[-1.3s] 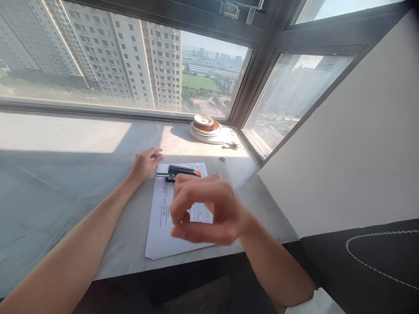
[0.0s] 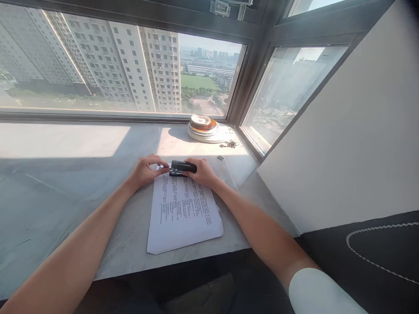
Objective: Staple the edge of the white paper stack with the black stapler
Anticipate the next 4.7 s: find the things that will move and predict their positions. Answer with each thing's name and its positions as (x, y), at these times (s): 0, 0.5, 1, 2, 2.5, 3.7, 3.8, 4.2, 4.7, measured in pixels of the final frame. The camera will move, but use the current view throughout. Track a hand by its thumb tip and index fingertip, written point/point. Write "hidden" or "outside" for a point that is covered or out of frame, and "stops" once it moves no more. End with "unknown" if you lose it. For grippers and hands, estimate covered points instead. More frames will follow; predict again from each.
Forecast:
black stapler: (183, 168) (185, 168) (186, 167) (187, 174) (211, 153) (204, 157) (204, 159) (203, 164) (203, 164)
left hand: (171, 169)/(169, 168) (172, 171)/(169, 170) (172, 170)/(169, 169) (176, 181)/(176, 171) (175, 171)/(174, 165) (164, 161)/(168, 164) (164, 161)/(168, 164) (165, 162)/(169, 164) (168, 167)/(170, 165)
right hand: (183, 173)/(183, 167) (183, 173)/(182, 167) (183, 172)/(183, 167) (178, 182)/(180, 173) (207, 153)/(211, 153) (202, 159)/(203, 156) (204, 161)/(203, 156) (202, 167)/(202, 163) (202, 165)/(198, 162)

